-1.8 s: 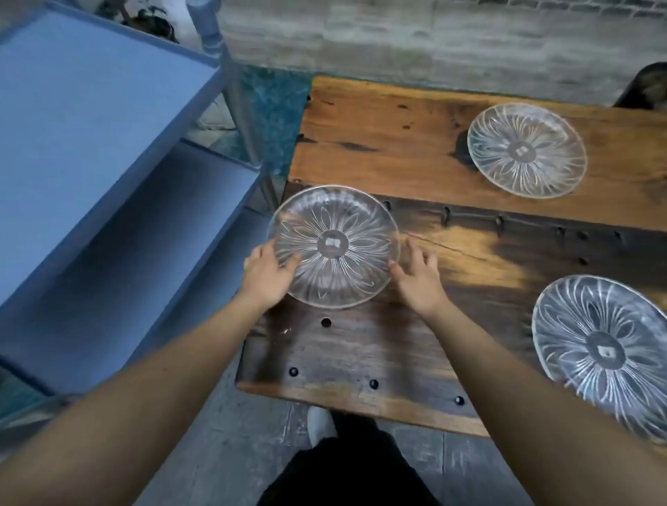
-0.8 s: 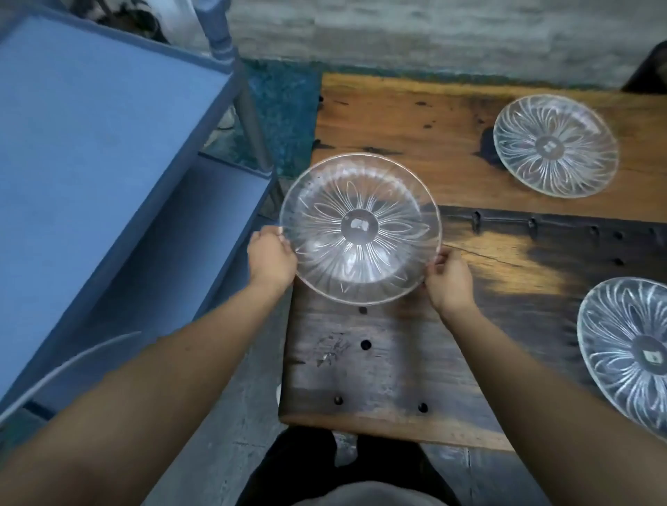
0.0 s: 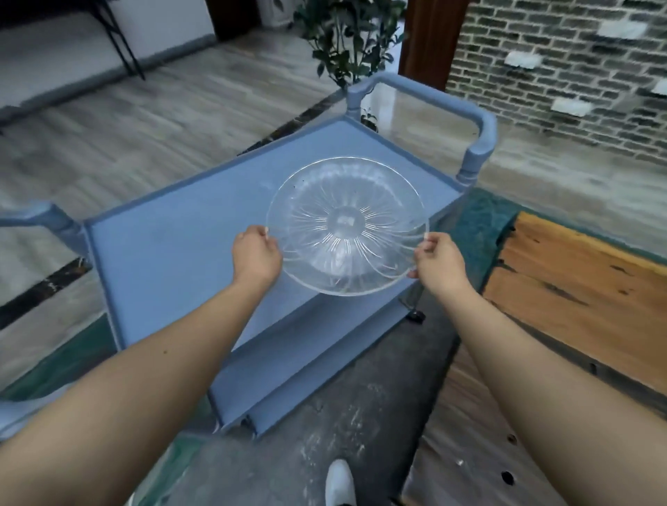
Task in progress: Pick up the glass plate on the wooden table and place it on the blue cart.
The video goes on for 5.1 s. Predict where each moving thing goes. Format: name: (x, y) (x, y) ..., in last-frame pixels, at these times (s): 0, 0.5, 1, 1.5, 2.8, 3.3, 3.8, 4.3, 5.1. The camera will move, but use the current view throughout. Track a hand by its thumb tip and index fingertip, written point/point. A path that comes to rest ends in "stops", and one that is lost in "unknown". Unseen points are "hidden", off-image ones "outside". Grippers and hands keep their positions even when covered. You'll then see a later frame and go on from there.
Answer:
clear glass plate: (347, 225) (275, 226) (276, 224) (274, 226) hidden hidden hidden hidden (277, 221)
clear glass plate: outside outside outside outside outside outside outside outside (617, 357)
left hand: (263, 235)/(261, 232) (194, 249)/(193, 246) (208, 243)/(207, 244) (210, 244)/(203, 243) outside/(655, 343) outside outside outside (517, 312)/(514, 305)
right hand: (421, 246)/(422, 239) (337, 229)/(338, 221) (330, 218)/(328, 216) (326, 219)/(334, 211) outside outside outside outside outside

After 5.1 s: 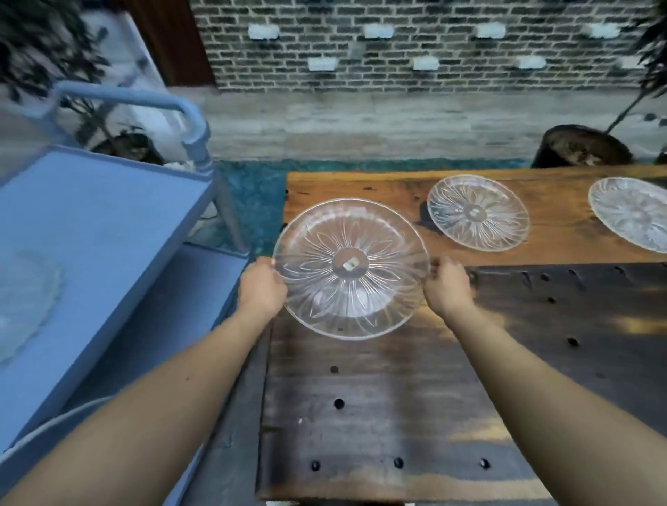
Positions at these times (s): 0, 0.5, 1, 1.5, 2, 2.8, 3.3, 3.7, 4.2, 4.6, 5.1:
clear glass plate: (350, 267) (149, 263) (3, 302) outside stops
clear glass plate: (477, 213) (477, 213) (477, 213) (477, 213) (477, 213) (477, 213) (477, 213) (477, 213) (477, 213) (470, 215) (460, 204)
left hand: (269, 274)/(271, 268) (35, 305)/(43, 297) outside outside outside (152, 248)/(143, 232) (334, 231)/(322, 218) (411, 240)/(397, 233) (436, 225)/(425, 224) unknown
right hand: (434, 279)/(429, 270) (235, 237)/(237, 231) (98, 255)/(105, 246) (56, 272)/(58, 272) (47, 269)/(58, 255) (269, 225)/(288, 209) (452, 238)/(465, 228) (520, 250)/(526, 247) (514, 244)/(522, 249) (509, 245)/(511, 246) (508, 238)/(509, 235)

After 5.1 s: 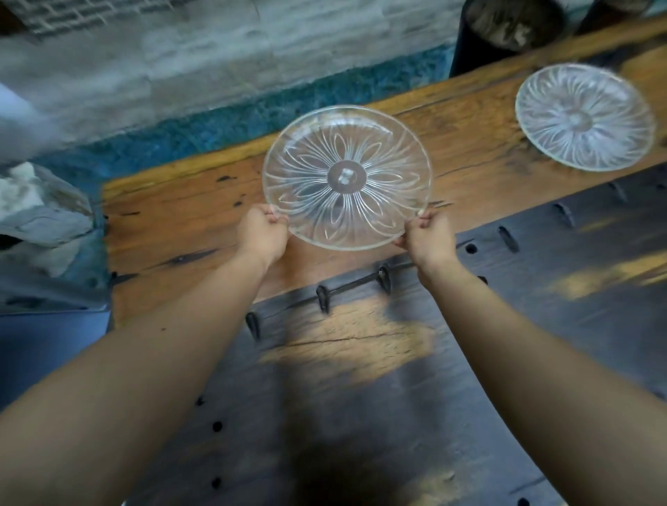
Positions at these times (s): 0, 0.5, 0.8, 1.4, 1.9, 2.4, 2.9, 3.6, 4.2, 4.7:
clear glass plate: (347, 177) (170, 181) outside outside outside outside outside stops
left hand: (282, 220)/(282, 219) (51, 286)/(77, 276) outside outside outside outside outside outside (443, 438)/(396, 352) outside
right hand: (413, 224)/(413, 220) (268, 236)/(271, 228) outside outside outside outside outside outside outside outside

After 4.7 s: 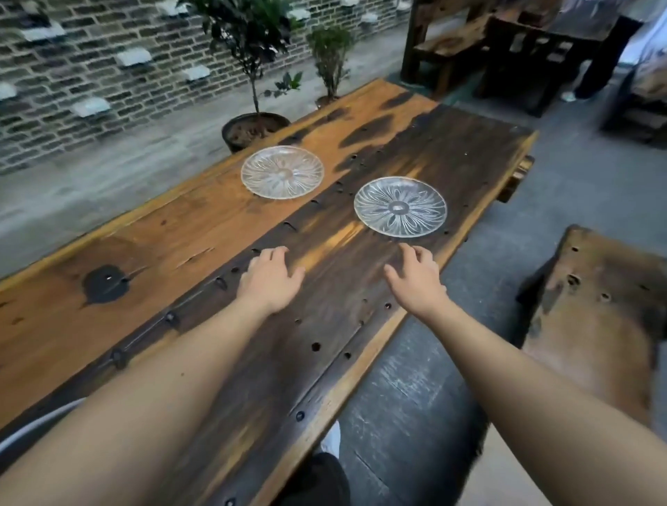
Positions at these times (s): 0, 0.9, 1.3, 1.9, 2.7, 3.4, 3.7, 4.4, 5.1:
clear glass plate: (400, 208) (400, 208) (401, 210) (364, 209) (186, 292) outside outside outside outside
left hand: (302, 265)/(285, 250) (368, 220)/(355, 223) (378, 223)/(378, 227) (340, 219)/(337, 224) (165, 368)/(166, 375) outside outside unknown
right hand: (387, 264)/(401, 244) (439, 214)/(447, 209) (445, 212)/(450, 213) (421, 197)/(418, 198) (272, 239)/(270, 235) outside outside outside unknown

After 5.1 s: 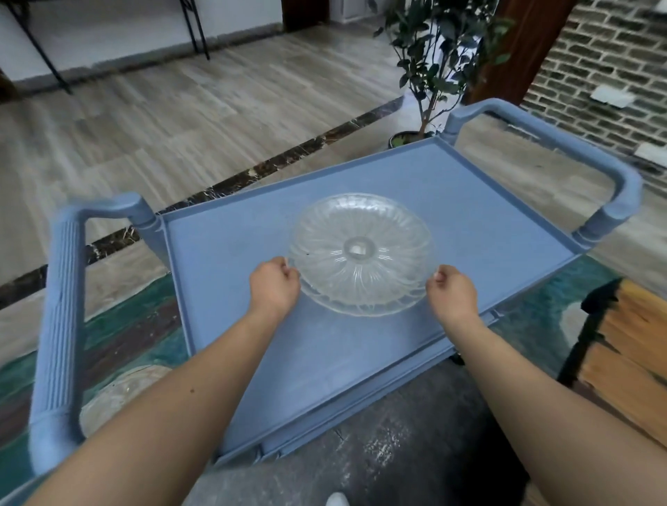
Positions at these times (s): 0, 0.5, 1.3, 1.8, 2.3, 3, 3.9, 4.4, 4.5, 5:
clear glass plate: (360, 250) (359, 251) (381, 255) stops
left hand: (288, 269)/(288, 275) (293, 261)/(290, 267) (472, 275)/(459, 249) outside outside outside outside outside outside outside
right hand: (437, 281)/(436, 286) (424, 270)/(431, 269) (612, 329)/(639, 317) outside outside unknown

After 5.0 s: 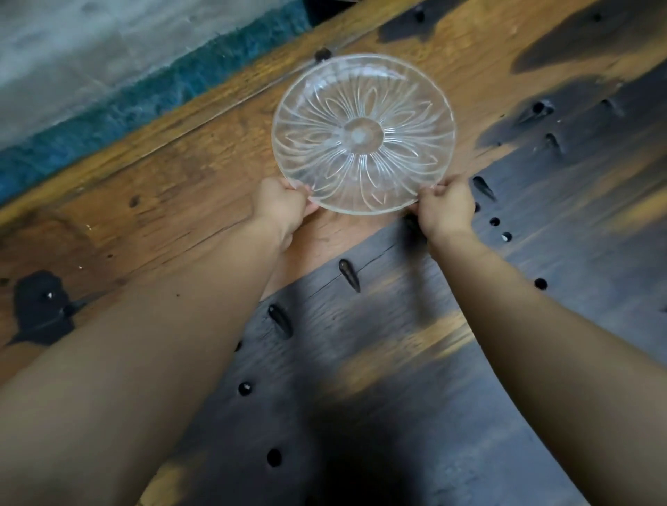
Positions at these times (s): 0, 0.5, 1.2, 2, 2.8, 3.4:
clear glass plate: (364, 135) (234, 170) outside hidden outside outside
left hand: (307, 191)/(311, 190) (150, 273)/(153, 282) unknown
right hand: (424, 190)/(433, 187) (339, 236)/(351, 230) outside unknown

